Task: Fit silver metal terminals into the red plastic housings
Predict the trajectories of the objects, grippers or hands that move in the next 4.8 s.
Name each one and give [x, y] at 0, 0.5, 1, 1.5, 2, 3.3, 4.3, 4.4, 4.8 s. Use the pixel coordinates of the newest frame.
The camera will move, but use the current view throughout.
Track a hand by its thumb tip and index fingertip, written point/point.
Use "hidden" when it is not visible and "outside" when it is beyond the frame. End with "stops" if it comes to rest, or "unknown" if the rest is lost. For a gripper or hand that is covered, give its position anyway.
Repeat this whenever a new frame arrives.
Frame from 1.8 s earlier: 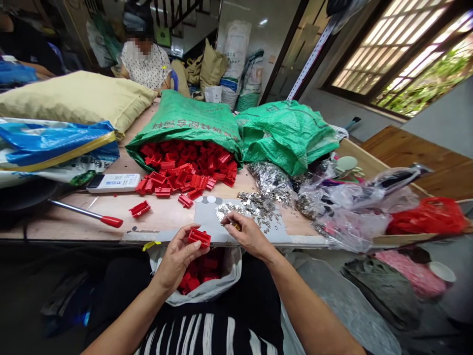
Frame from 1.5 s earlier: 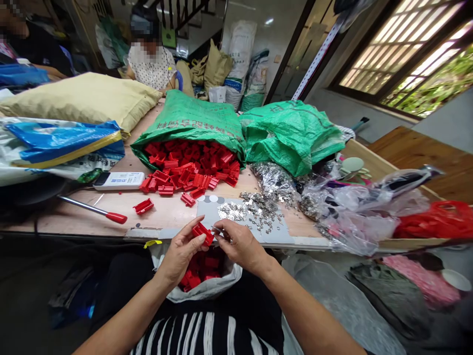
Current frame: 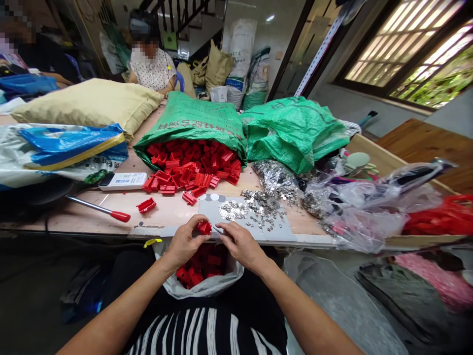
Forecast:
red plastic housing: [204, 228] [206, 228] [206, 228] [201, 234] [204, 240] hidden hidden hidden hidden
red plastic housing: [189, 198] [189, 198] [189, 198] [189, 198] [189, 198] [188, 199] [189, 245] [192, 244] [198, 240]
small yellow-handled screwdriver: [220, 231] [220, 234] [215, 236] [219, 240] [216, 238] hidden [260, 225] [258, 225] [256, 223]
left hand: [208, 236]/[209, 223] [208, 236]/[213, 223] [210, 236]/[213, 224] [206, 232]/[205, 228] [199, 232]/[205, 232] [196, 249]/[198, 244] [199, 239]/[195, 228] [198, 238]/[197, 227] [196, 239]/[200, 228]
right hand: [222, 236]/[215, 228] [221, 237]/[214, 234] [218, 236]/[213, 236] [222, 243]/[214, 229] [214, 244]/[206, 234] [193, 200]/[193, 196] [261, 228]/[256, 225] [258, 228]/[254, 225] [255, 224]/[252, 224]

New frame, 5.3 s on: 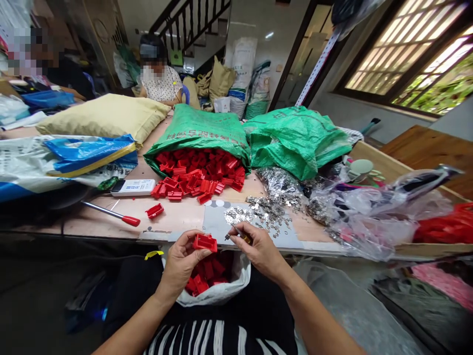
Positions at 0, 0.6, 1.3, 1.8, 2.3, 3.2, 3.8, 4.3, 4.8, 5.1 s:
red plastic housing: [205, 243] [206, 245] [207, 248] [213, 252] [209, 249] [207, 239] [211, 238] [212, 231] stops
small yellow-handled screwdriver: [243, 236] [223, 241] [227, 240] [239, 246] [236, 244] [230, 241] [228, 241] [231, 238] stops
silver metal terminal: [228, 237] [215, 241] hidden hidden hidden hidden hidden hidden hidden hidden
left hand: [211, 250]/[204, 235] [210, 252]/[208, 234] [210, 255]/[210, 237] [217, 258]/[216, 246] [212, 255]/[210, 243] [207, 239]/[207, 222] [212, 240]/[211, 223] [214, 237]/[218, 226] [215, 240]/[216, 229] [218, 241]/[218, 229]
right hand: [233, 236]/[231, 237] [219, 244]/[213, 244] [216, 244]/[220, 243] [230, 247]/[233, 251] [239, 226]/[239, 226] [219, 242]/[219, 244] [221, 248]/[218, 242] [227, 241]/[222, 237] [226, 238]/[221, 235] [224, 236]/[226, 235]

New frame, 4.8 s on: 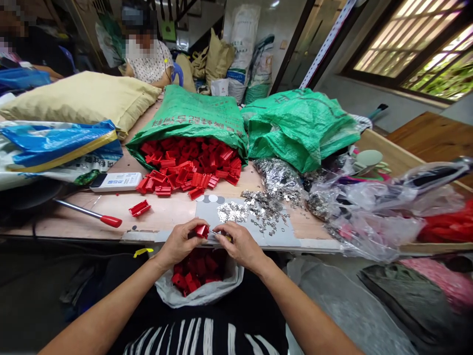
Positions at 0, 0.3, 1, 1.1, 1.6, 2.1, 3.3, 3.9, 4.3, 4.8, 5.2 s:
red plastic housing: [202, 231] [203, 234] [201, 231] [202, 230] [202, 230] [202, 231] [186, 242] [190, 249] [193, 252] [197, 254] [201, 259]
small yellow-handled screwdriver: [223, 235] [224, 233] [225, 235] [223, 237] [215, 237] [216, 236] [212, 244] [204, 250] [207, 251] [211, 257] [215, 261]
left hand: [206, 239]/[208, 227] [208, 242]/[209, 228] [205, 238]/[209, 225] [205, 237]/[210, 224] [206, 238]/[210, 224] [205, 238]/[208, 225] [195, 238]/[191, 236] [184, 239]/[193, 241] [187, 241]/[193, 243] [192, 243]/[197, 245] [197, 249]/[195, 258]
right hand: [218, 237]/[213, 234] [215, 235]/[218, 235] [220, 238]/[215, 233] [219, 240]/[215, 236] [218, 240]/[213, 239] [215, 239]/[211, 239] [212, 247]/[206, 241] [199, 259]/[191, 239] [202, 259]/[193, 245] [208, 248]/[198, 252] [203, 266]/[201, 256]

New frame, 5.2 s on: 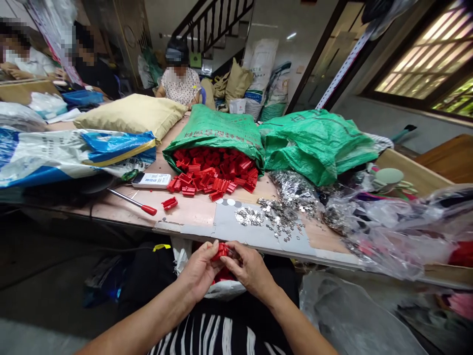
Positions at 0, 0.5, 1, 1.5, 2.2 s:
red plastic housing: [169, 203] [169, 203] [191, 223] [223, 252] [222, 256]
small yellow-handled screwdriver: [234, 255] [240, 260] [243, 262] hidden hidden
left hand: [219, 242]/[217, 249] [201, 224]/[200, 211] [184, 211]/[189, 203] [227, 246]/[227, 236] [224, 247]/[227, 244]
right hand: [223, 258]/[221, 250] [234, 264]/[228, 254] [238, 266]/[232, 257] [264, 251]/[260, 247] [278, 234]/[277, 234]

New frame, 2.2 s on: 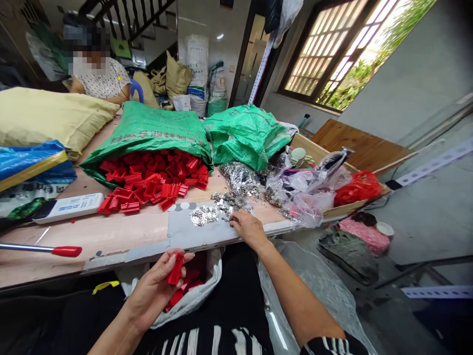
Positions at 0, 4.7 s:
red plastic housing: [176, 268] [172, 280]
left hand: [178, 257]/[182, 252] [179, 279]/[169, 258]
right hand: [232, 222]/[231, 222] [252, 210]/[249, 211]

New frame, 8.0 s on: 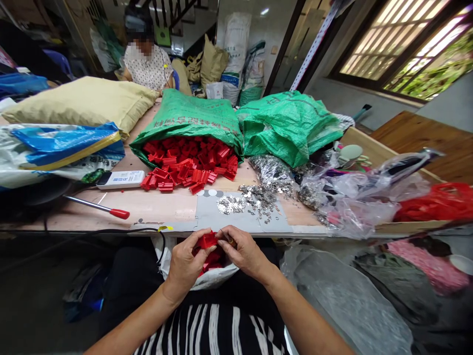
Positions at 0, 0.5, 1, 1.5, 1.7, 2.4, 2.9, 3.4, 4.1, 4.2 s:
red plastic housing: [208, 241] [209, 242] [209, 243] [210, 242] [211, 242] [204, 236] [201, 233] [203, 230] [210, 246] [209, 245]
small yellow-handled screwdriver: [227, 238] [226, 240] [224, 240] [233, 236] [231, 235] [239, 220] [231, 209] [230, 223] [226, 238] [226, 239]
left hand: [211, 245]/[210, 230] [212, 246]/[213, 232] [212, 247]/[214, 233] [212, 247]/[213, 232] [213, 247]/[214, 233] [211, 241]/[208, 230] [206, 237]/[204, 223] [208, 234]/[206, 223] [214, 252]/[214, 237] [214, 252]/[214, 237]
right hand: [222, 242]/[218, 242] [222, 244]/[218, 247] [220, 243]/[215, 247] [222, 240]/[223, 241] [218, 240]/[223, 242] [230, 221]/[229, 222] [227, 212]/[229, 213] [219, 226]/[221, 227] [216, 246]/[219, 239] [216, 246]/[219, 240]

